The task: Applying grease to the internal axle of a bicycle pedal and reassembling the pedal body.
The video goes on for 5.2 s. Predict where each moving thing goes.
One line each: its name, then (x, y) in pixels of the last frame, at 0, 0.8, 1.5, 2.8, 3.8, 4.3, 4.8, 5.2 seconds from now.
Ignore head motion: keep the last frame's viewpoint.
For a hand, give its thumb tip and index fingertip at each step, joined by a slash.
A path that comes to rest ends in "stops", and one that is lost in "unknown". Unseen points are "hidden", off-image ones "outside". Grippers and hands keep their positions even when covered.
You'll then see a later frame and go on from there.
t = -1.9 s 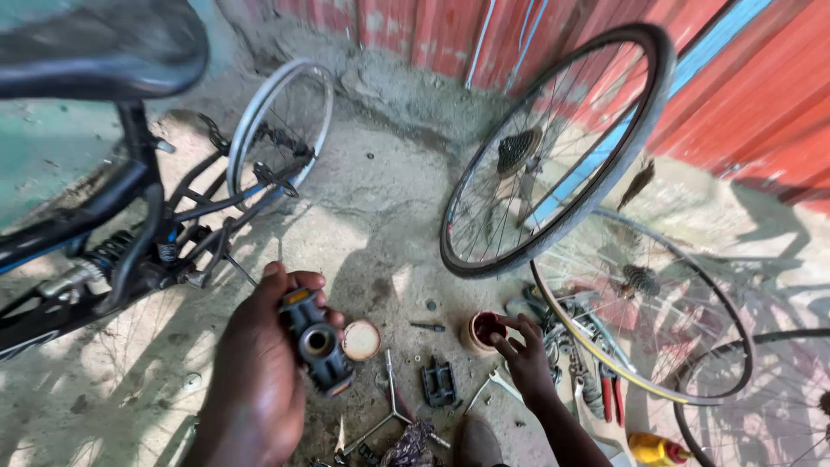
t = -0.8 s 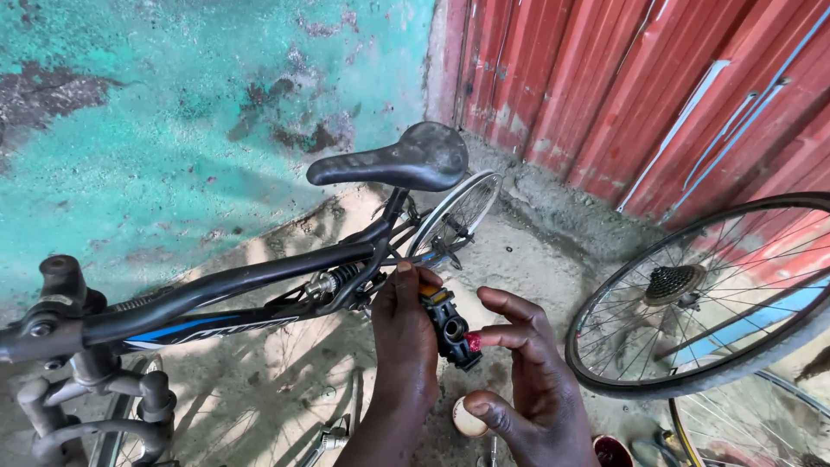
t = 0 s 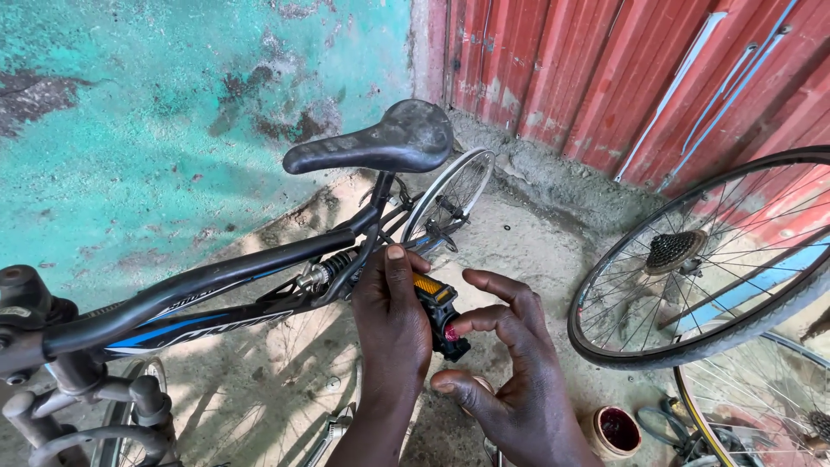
black bicycle pedal body with orange reflectors: (438, 315) (436, 321) (478, 285) (444, 308) (438, 308) (445, 311) (448, 316) (444, 319)
left hand: (393, 253)/(426, 277) (391, 247)/(433, 279) (444, 267)/(470, 250) (376, 259)/(452, 267) (355, 266)/(439, 271) (380, 265)/(446, 276) (377, 262)/(456, 281) (368, 257)/(457, 285)
right hand: (425, 386)/(448, 341) (435, 402)/(465, 324) (486, 326)/(531, 288) (447, 371)/(463, 318) (462, 377)/(463, 323) (450, 382)/(457, 321) (468, 376)/(473, 356) (474, 375)/(508, 325)

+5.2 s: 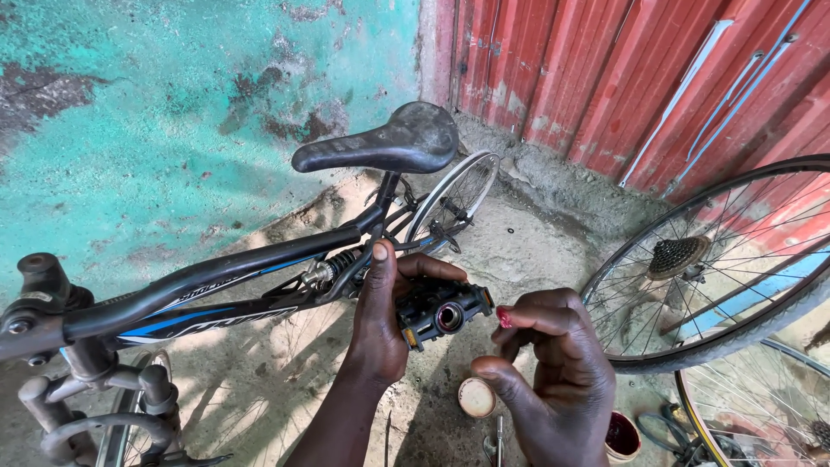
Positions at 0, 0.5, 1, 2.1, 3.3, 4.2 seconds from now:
black bicycle pedal body with orange reflectors: (442, 313) (441, 301) (414, 314) (422, 315) (419, 316) (428, 334)
left hand: (369, 251)/(455, 280) (366, 249)/(433, 279) (373, 245)/(399, 269) (378, 250)/(404, 285) (372, 246)/(400, 280) (410, 254)/(420, 316)
right hand: (470, 366)/(503, 318) (475, 342)/(527, 284) (445, 375)/(459, 321) (405, 389)/(429, 340) (448, 368)/(436, 345) (445, 394)/(440, 344)

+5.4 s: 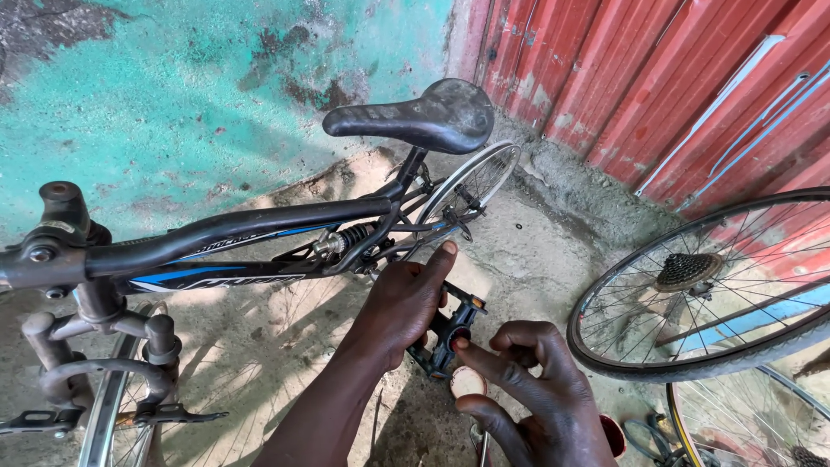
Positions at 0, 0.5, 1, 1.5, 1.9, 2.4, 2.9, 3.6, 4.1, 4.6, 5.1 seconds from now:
black bicycle pedal body with orange reflectors: (449, 331) (447, 331) (445, 311) (445, 314) (447, 316) (449, 319) (448, 317) (455, 312) (495, 298) (548, 316) (524, 314)
left hand: (450, 247)/(438, 314) (453, 250)/(441, 313) (440, 241)/(457, 281) (441, 244)/(459, 277) (443, 244)/(459, 286) (448, 248)/(453, 287) (444, 247)/(457, 288) (445, 241)/(462, 284) (471, 243)/(487, 258) (548, 308)/(541, 314) (531, 306)/(522, 314)
right hand: (454, 409)/(457, 354) (450, 398)/(454, 360) (446, 407)/(458, 333) (436, 396)/(450, 321) (452, 386)/(447, 323) (477, 398)/(456, 343) (447, 400)/(452, 328) (465, 379)/(465, 328) (686, 309)/(662, 286) outside/(593, 421) (572, 446)/(584, 402)

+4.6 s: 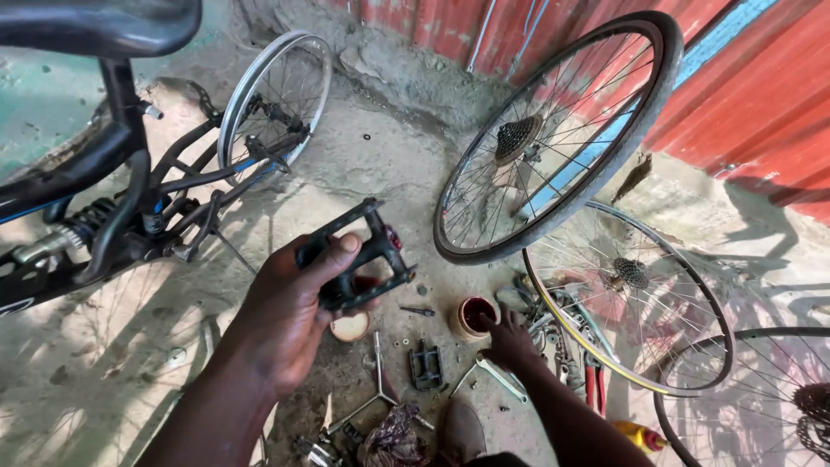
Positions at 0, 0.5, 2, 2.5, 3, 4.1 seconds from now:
black bicycle pedal body with orange reflectors: (357, 257) (337, 261) (139, 243) (145, 248) (182, 292) (185, 298)
left hand: (351, 249)/(350, 256) (341, 249)/(338, 260) (182, 283)/(106, 213) (186, 268)/(125, 236) (219, 337)/(163, 221) (225, 328)/(154, 242)
right hand: (482, 356)/(478, 314) (469, 340)/(470, 299) (275, 303)/(255, 268) (318, 322)/(249, 281) (318, 300)/(272, 282) (282, 353)/(220, 286)

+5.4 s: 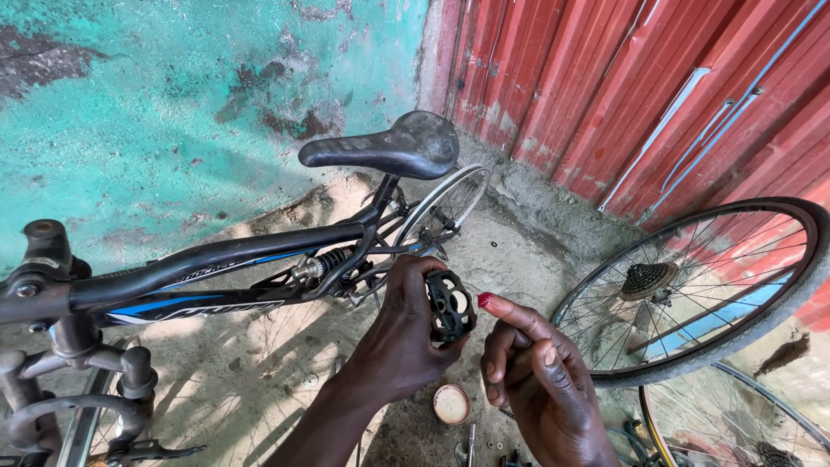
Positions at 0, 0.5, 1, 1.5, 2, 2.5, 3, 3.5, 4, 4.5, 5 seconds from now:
black bicycle pedal body with orange reflectors: (447, 306) (447, 310) (444, 308) (453, 316) (460, 324) (458, 328) (454, 321) (446, 310) (497, 301) (514, 304) (494, 308)
left hand: (460, 343)/(441, 265) (462, 349)/(441, 265) (460, 344)/(441, 264) (444, 341)/(451, 280) (453, 337)/(456, 289) (448, 341)/(455, 294) (444, 339)/(450, 288) (446, 347)/(440, 271) (517, 341)/(489, 273) (548, 324)/(515, 291) (517, 326)/(494, 297)
right hand: (544, 342)/(486, 301) (544, 339)/(493, 309) (512, 354)/(465, 321) (472, 368)/(463, 330) (469, 368)/(449, 366) (461, 373)/(444, 374) (475, 362)/(454, 334) (489, 352)/(467, 321) (624, 313)/(590, 299) outside/(576, 425) (562, 461)/(564, 418)

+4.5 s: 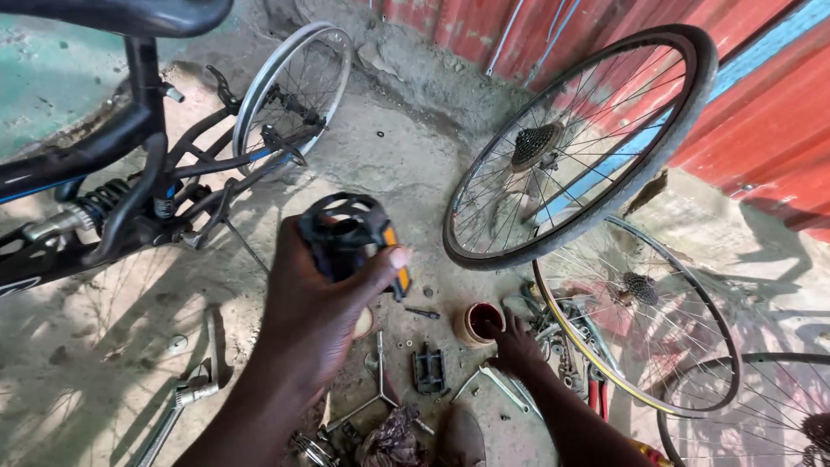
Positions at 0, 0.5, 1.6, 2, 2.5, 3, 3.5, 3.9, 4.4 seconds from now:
black bicycle pedal body with orange reflectors: (353, 243) (334, 251) (227, 245) (167, 291) (92, 325) (156, 322) (179, 325) (203, 337) (221, 340)
left hand: (400, 265)/(358, 221) (368, 269)/(337, 233) (269, 270)/(211, 244) (202, 330)/(88, 197) (200, 319)/outside (215, 347)/(90, 230) (213, 340)/(110, 238) (218, 340)/(152, 257) (233, 349)/(181, 264)
right hand: (491, 365)/(485, 320) (475, 356)/(474, 316) (518, 305)/(453, 263) (381, 289)/(334, 230) (315, 354)/(256, 294) (247, 427)/(201, 342) (257, 407)/(204, 349) (257, 418)/(193, 365) (260, 433)/(219, 398)

